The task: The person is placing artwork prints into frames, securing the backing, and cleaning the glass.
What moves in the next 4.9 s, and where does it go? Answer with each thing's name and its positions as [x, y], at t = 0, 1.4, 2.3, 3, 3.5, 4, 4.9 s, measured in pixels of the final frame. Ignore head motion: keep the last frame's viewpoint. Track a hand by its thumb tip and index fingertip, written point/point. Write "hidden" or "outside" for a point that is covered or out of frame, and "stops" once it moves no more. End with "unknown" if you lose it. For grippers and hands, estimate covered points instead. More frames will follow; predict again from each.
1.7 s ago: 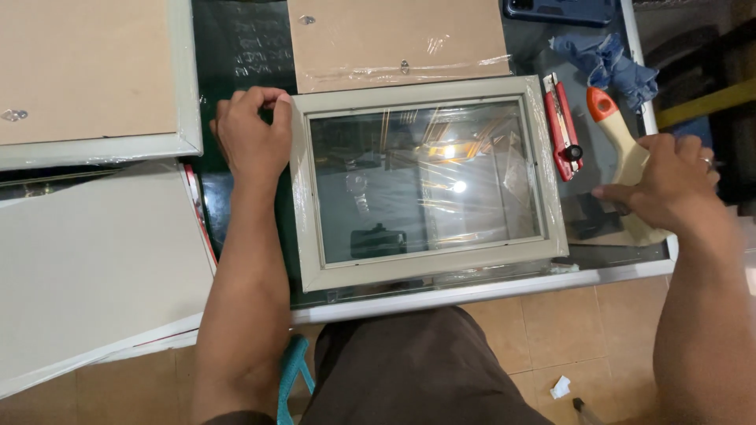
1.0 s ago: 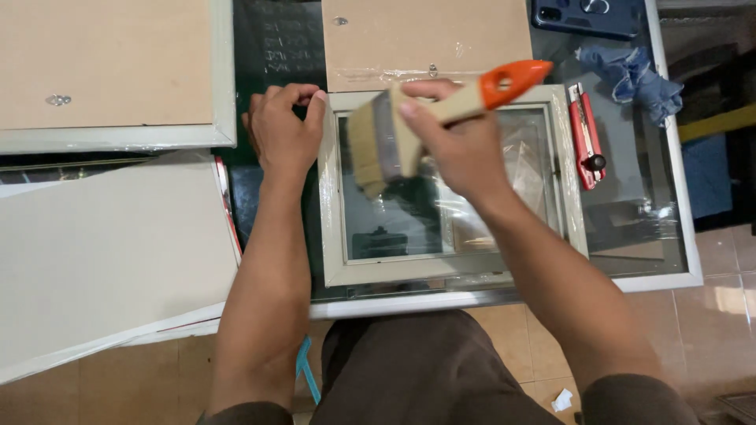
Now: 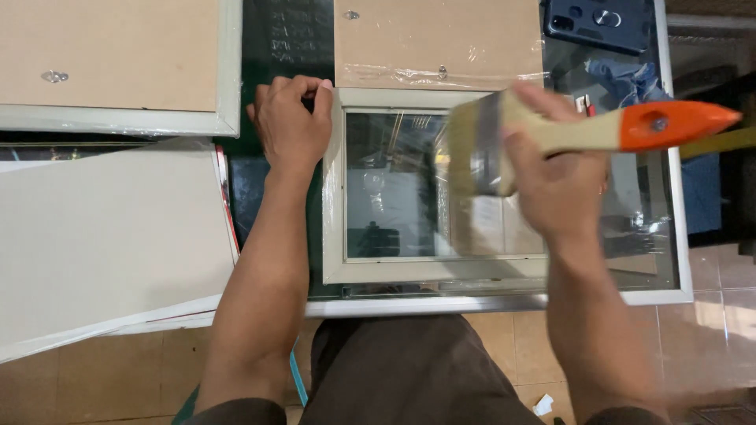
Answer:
wide paintbrush with orange-tipped cream handle: [555, 137] [574, 213] [586, 236] [534, 190] [509, 141] [490, 274] [486, 156]
left hand: [327, 87]/[326, 92] [331, 88]/[327, 91] [341, 91]/[331, 90] [339, 91]/[329, 92] [340, 89]/[330, 87] [342, 89]/[325, 87] [331, 93]/[330, 85]
right hand: [505, 128]/[513, 95] [534, 205]/[534, 177] [570, 250]/[551, 222] [519, 201]/[508, 176] [489, 157]/[485, 128] [481, 291]/[457, 257] [447, 160]/[443, 130]

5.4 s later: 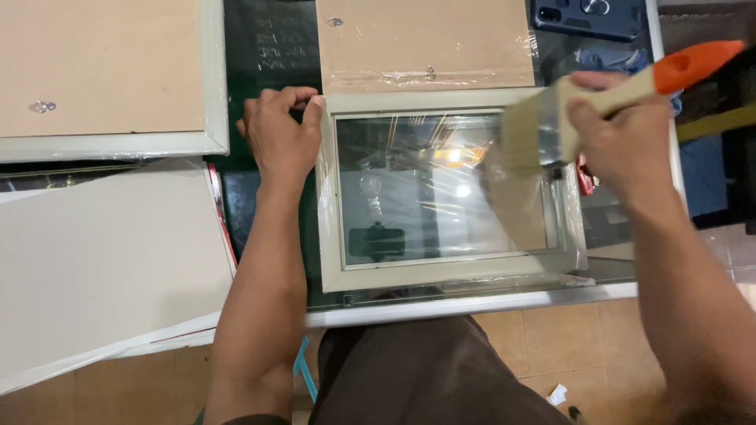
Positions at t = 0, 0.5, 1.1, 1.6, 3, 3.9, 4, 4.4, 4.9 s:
wide paintbrush with orange-tipped cream handle: [597, 104] [368, 132] [589, 107] [491, 157] [394, 158] [422, 95] [485, 94] [562, 97] [590, 150]
right hand: [568, 105]/[569, 75] [360, 145]/[369, 132] [566, 110]/[569, 117] [470, 156]/[461, 132] [395, 174]/[366, 142] [411, 93]/[405, 77] [467, 95]/[463, 79] [540, 97]/[535, 87] [564, 146]/[560, 129]

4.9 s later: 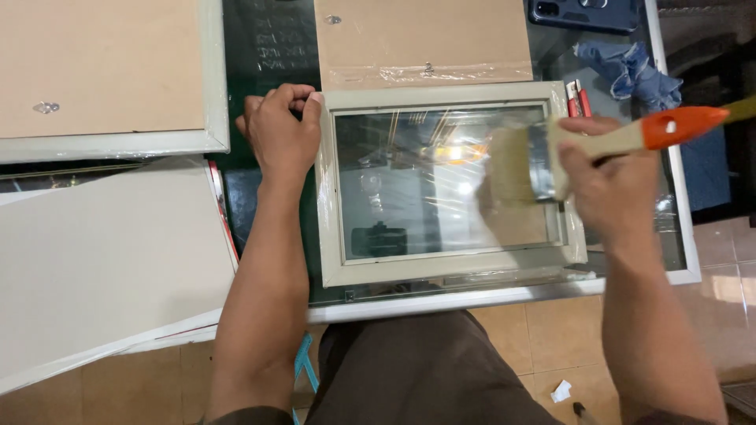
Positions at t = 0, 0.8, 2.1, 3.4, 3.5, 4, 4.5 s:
wide paintbrush with orange-tipped cream handle: [588, 149] [638, 178] [514, 264] [424, 240] [437, 220] [443, 124] [518, 114]
left hand: [316, 97]/[315, 98] [316, 97]/[316, 98] [318, 95]/[311, 98] [318, 85]/[305, 75] [349, 105]/[339, 58] [466, 135]/[457, 111] [530, 124]/[527, 108]
right hand: [562, 145]/[558, 128] [606, 176]/[606, 151] [502, 274]/[474, 252] [420, 272]/[408, 252] [437, 244]/[429, 218] [599, 85]/[586, 66] [571, 109]/[552, 96]

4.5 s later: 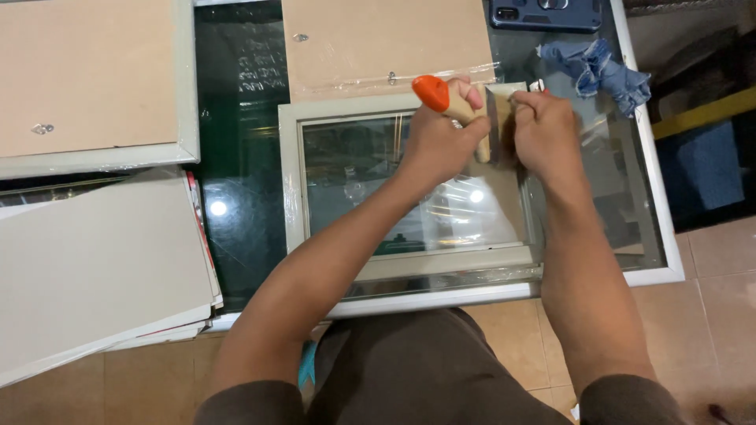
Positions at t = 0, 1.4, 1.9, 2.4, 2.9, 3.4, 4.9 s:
wide paintbrush with orange-tipped cream handle: [465, 116] [355, 159] [327, 148] [364, 266] [481, 213] [581, 195] [460, 157]
left hand: [478, 124]/[473, 110] [360, 169]/[348, 142] [286, 115]/[287, 105] [283, 115]/[287, 102] [285, 117]/[284, 102] [309, 167]/[249, 130] [286, 129]/[276, 96]
right hand: [528, 108]/[512, 98] [342, 195]/[326, 127] [346, 169]/[315, 150] [362, 285]/[332, 245] [455, 214]/[443, 193] [559, 191]/[553, 168] [431, 155]/[430, 115]

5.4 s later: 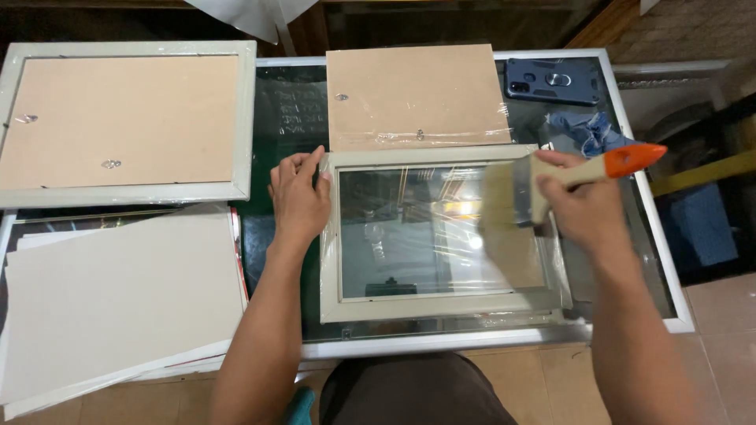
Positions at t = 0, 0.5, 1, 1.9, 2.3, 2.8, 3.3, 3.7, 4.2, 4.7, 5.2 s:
wide paintbrush with orange-tipped cream handle: [560, 179] [397, 184] [574, 168] [571, 187] [476, 174] [487, 160] [530, 258] [510, 203] [479, 295] [435, 295] [366, 268]
right hand: [536, 182]/[532, 156] [383, 191]/[377, 162] [556, 167]/[549, 152] [550, 183]/[546, 161] [457, 176]/[460, 169] [464, 168]/[458, 141] [532, 277]/[507, 244] [508, 223]/[487, 193] [485, 304]/[451, 285] [444, 310]/[400, 290] [371, 290]/[340, 265]

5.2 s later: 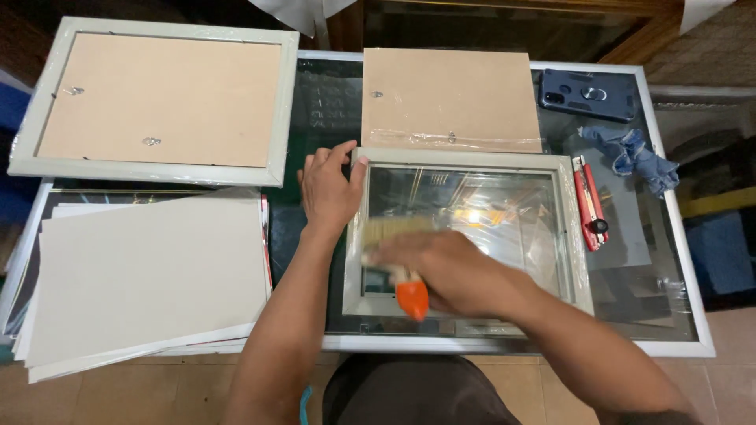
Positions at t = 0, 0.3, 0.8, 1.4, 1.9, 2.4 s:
wide paintbrush with orange-tipped cream handle: [399, 266] [447, 205] [617, 183] [603, 230] [428, 176] [599, 217]
right hand: [402, 288]/[374, 261] [423, 210]/[413, 180] [595, 183]/[585, 162] [577, 233]/[573, 207] [427, 185]/[428, 175] [575, 210]/[569, 192]

